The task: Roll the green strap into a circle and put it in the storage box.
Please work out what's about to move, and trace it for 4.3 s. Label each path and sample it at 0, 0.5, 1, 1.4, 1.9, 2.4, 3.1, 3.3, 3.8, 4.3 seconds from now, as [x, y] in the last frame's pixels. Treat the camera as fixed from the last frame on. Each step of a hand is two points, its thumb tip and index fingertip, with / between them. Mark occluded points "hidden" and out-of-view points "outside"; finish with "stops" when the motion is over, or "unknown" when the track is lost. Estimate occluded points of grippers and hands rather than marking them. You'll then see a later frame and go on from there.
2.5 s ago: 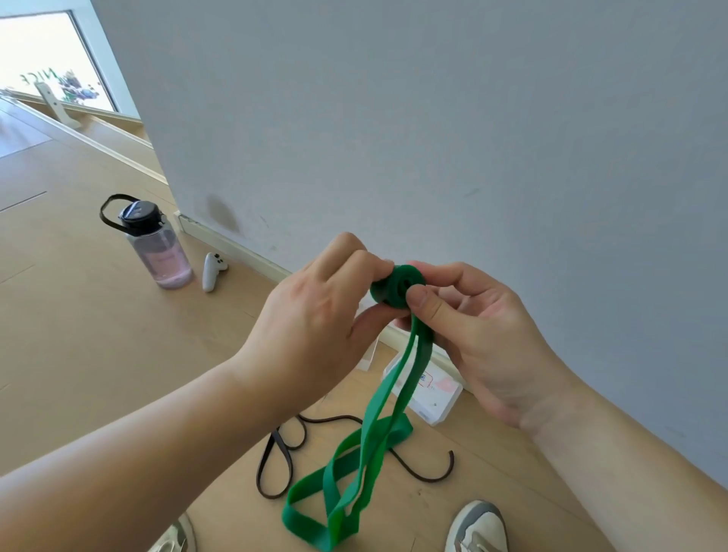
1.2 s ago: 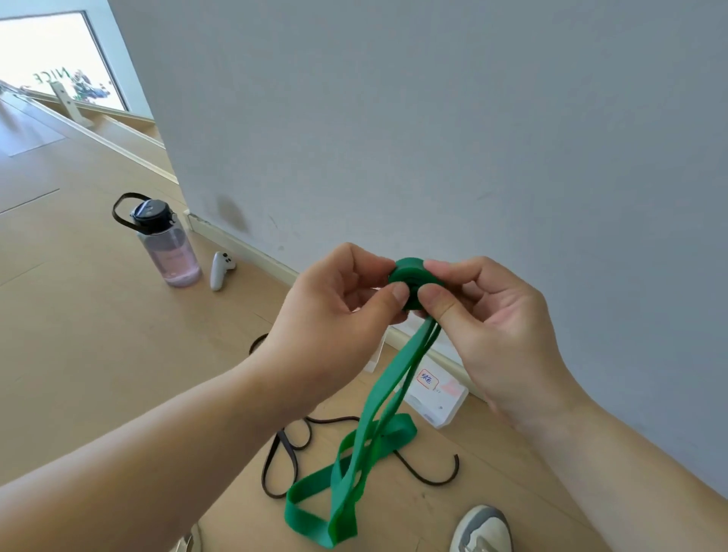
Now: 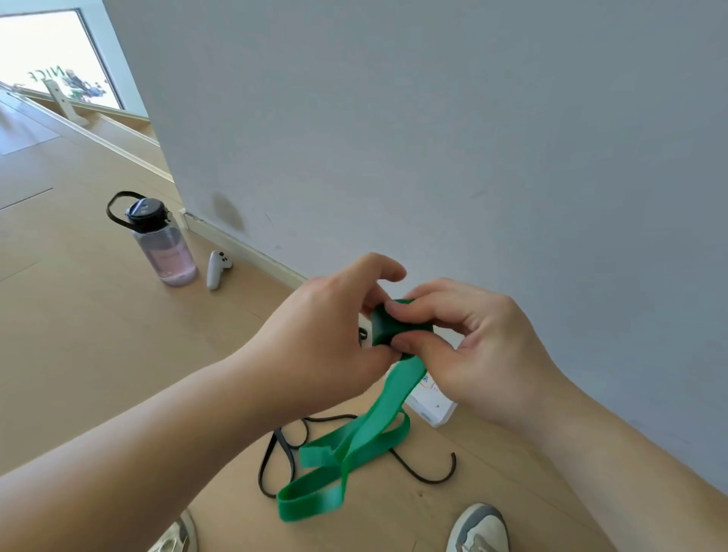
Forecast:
green elastic strap: [398, 347] [394, 332] [395, 355] [398, 315] [393, 354] [392, 312] [382, 300] [390, 314] [391, 311] [392, 333]
left hand: [408, 344]/[408, 279] [400, 324]/[386, 267] [395, 359]/[404, 324] [398, 327]/[389, 292] [391, 355]/[408, 294] [393, 332]/[372, 289] [373, 302]/[366, 254] [378, 322]/[367, 283] [383, 318]/[385, 267] [385, 342]/[390, 297]
right hand: [402, 334]/[387, 314] [413, 317]/[406, 279] [417, 342]/[368, 326] [413, 320]/[408, 275] [409, 336]/[377, 330] [419, 314]/[416, 291] [408, 318]/[405, 269] [416, 315]/[394, 275] [408, 321]/[415, 283] [419, 326]/[387, 306]

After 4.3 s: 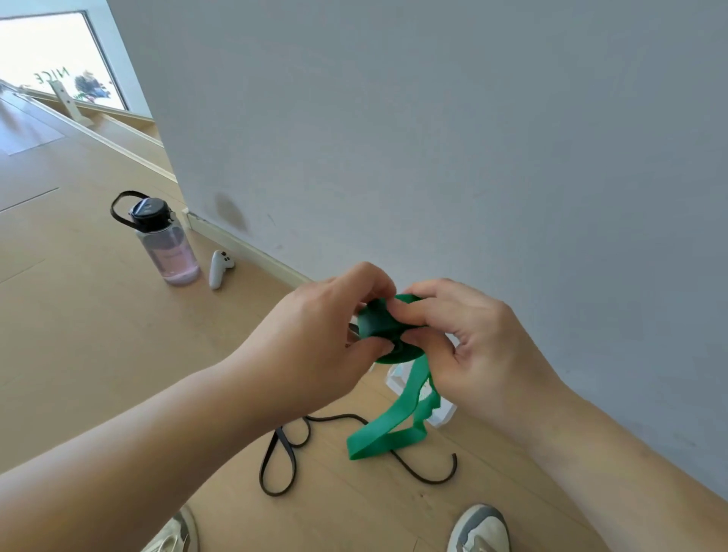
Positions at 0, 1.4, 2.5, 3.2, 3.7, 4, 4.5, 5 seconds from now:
green elastic strap: [392, 331] [402, 327] [395, 315] [401, 309] [403, 339] [400, 314] [401, 338] [408, 320]
left hand: [385, 340]/[390, 295] [383, 333]/[383, 259] [375, 311]/[363, 284] [387, 327]/[380, 280] [393, 346]/[409, 290] [381, 310]/[394, 263] [388, 345]/[406, 293] [382, 319]/[378, 284]
right hand: [419, 324]/[388, 305] [420, 330]/[404, 302] [432, 310]/[408, 278] [434, 317]/[424, 273] [424, 340]/[429, 318] [431, 325]/[422, 279] [423, 343]/[409, 330] [435, 315]/[419, 285]

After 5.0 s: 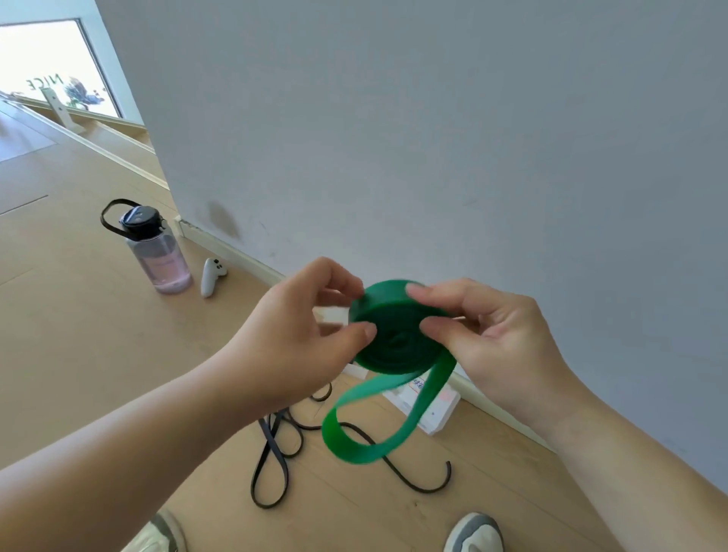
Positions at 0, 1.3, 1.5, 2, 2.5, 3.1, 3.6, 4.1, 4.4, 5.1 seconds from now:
green elastic strap: [397, 330] [398, 353] [393, 322] [399, 359] [395, 319] [401, 371] [397, 378] [441, 392] [431, 392] [441, 400]
shallow clear plastic box with labeled lid: [424, 401] [424, 401] [424, 401] [424, 401] [424, 401] [424, 401] [424, 401] [424, 401] [424, 401] [430, 356]
left hand: [371, 330]/[367, 294] [371, 334]/[399, 296] [356, 307]/[375, 273] [390, 356]/[402, 303] [359, 306]/[366, 277] [386, 336]/[410, 308] [374, 346]/[391, 321] [391, 376]/[392, 357] [397, 380]/[399, 369] [398, 410]/[409, 384]
right hand: [424, 325]/[408, 295] [417, 336]/[424, 307] [420, 327]/[421, 284] [410, 341]/[404, 333] [435, 295]/[440, 281] [416, 337]/[417, 310] [406, 344]/[407, 332] [442, 370]/[441, 362] [440, 377]/[440, 370] [457, 388]/[455, 381]

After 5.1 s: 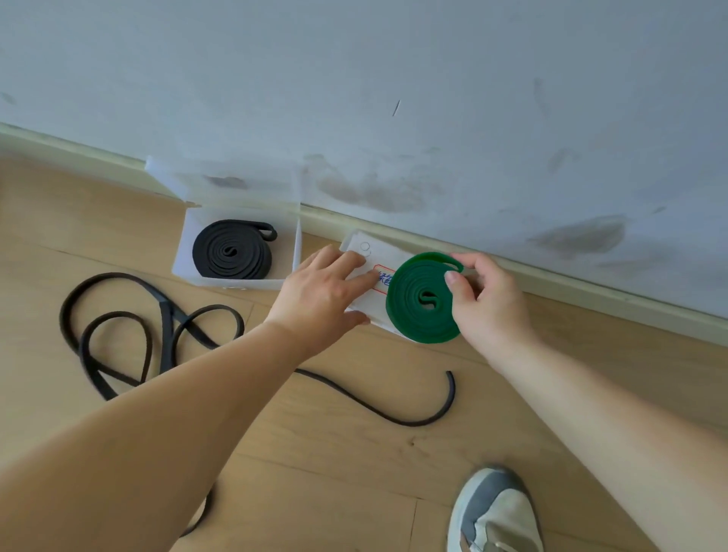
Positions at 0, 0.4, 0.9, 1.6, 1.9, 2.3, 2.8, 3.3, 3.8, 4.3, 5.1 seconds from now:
green elastic strap: [427, 298] [441, 305] [414, 356] [441, 338] [411, 313] [402, 315] [393, 333] [399, 355] [394, 376] [397, 378] [404, 378]
shallow clear plastic box with labeled lid: [379, 279] [400, 290] [402, 325] [397, 315] [391, 304] [376, 291] [376, 291] [368, 310] [367, 332] [371, 333] [375, 331]
left hand: [359, 329]/[368, 282] [369, 322]/[379, 288] [374, 299]/[367, 305] [383, 241]/[381, 243] [368, 226]/[367, 206] [371, 296]/[369, 286] [373, 316]/[380, 294] [377, 332]/[371, 332] [367, 356]/[371, 364] [374, 386]/[381, 367] [401, 387]/[384, 333]
right hand: [451, 272]/[445, 261] [470, 272]/[459, 260] [416, 321]/[399, 309] [463, 296]/[456, 282] [438, 285]/[441, 278] [433, 294]/[433, 283] [407, 318]/[419, 316] [412, 336]/[400, 326] [401, 342]/[395, 348] [401, 325]/[410, 359] [414, 340]/[413, 354]

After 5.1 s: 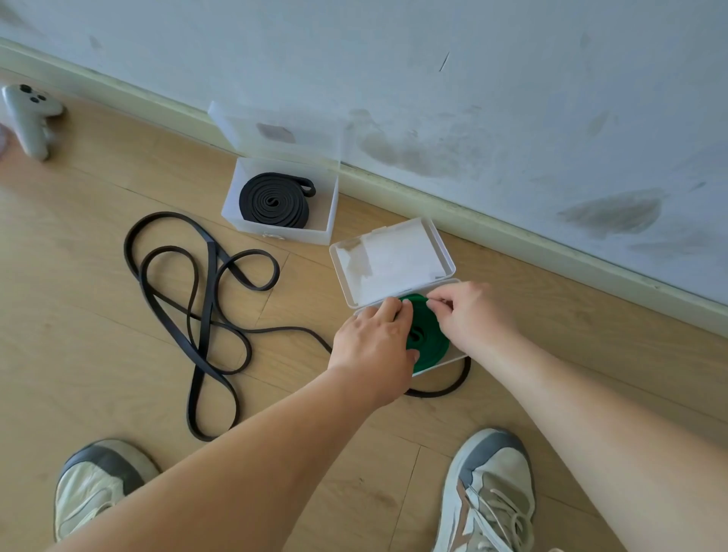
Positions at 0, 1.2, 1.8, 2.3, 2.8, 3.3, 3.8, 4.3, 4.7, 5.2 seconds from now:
green elastic strap: [422, 333] [416, 333] [418, 328] [420, 329] [426, 331] [425, 322] [429, 321] [422, 318] [422, 305] [429, 299]
shallow clear plastic box with labeled lid: [399, 287] [401, 289] [400, 288] [406, 288] [431, 291] [430, 281] stops
left hand: [418, 341]/[408, 291] [395, 345]/[405, 310] [415, 372]/[401, 309] [412, 374]/[402, 306] [397, 359]/[391, 286] [396, 347]/[390, 311] [417, 320]/[399, 296] [414, 321]/[413, 281] [404, 293]/[408, 265] [406, 306]/[393, 279]
right hand: [435, 301]/[433, 314] [418, 344]/[425, 283] [433, 339]/[444, 300] [481, 329]/[465, 294] [474, 277]/[480, 255] [448, 320]/[448, 305] [447, 301]/[456, 287] [443, 314]/[433, 290] [444, 292]/[439, 266] [448, 269]/[446, 262]

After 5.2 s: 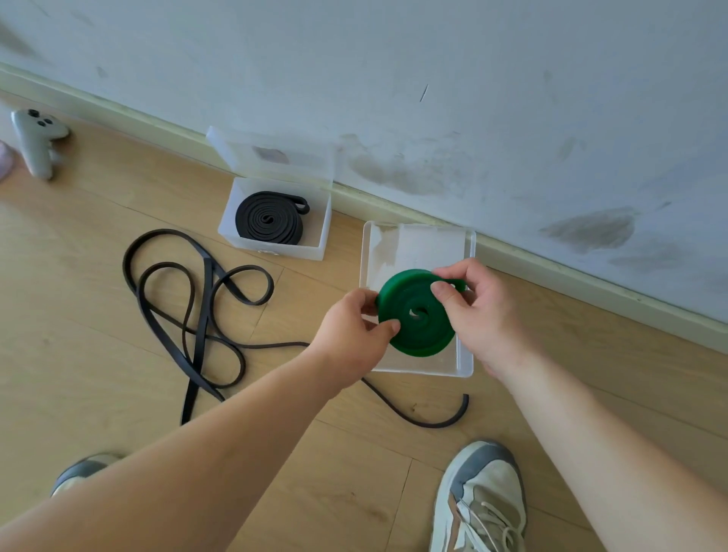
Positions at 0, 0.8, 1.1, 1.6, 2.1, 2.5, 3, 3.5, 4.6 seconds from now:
green elastic strap: [416, 313] [415, 323] [414, 327] [411, 331] [407, 332] [404, 334] [402, 351] [409, 359] [412, 361]
shallow clear plastic box with labeled lid: [416, 290] [416, 290] [416, 290] [416, 290] [416, 290] [416, 290] [416, 290] [419, 315] [416, 319]
left hand: [395, 320]/[382, 293] [372, 311]/[384, 290] [376, 304]/[393, 287] [396, 298]/[411, 280] [383, 329]/[396, 313] [373, 326]/[394, 302] [379, 322]/[395, 316] [397, 318]/[402, 317] [403, 378]/[421, 332]
right hand: [435, 283]/[432, 277] [429, 300]/[431, 291] [428, 311]/[432, 302] [419, 309]/[416, 277] [414, 330]/[413, 312] [404, 321]/[406, 297] [395, 323]/[392, 317] [428, 335]/[425, 325] [419, 362]/[424, 332]

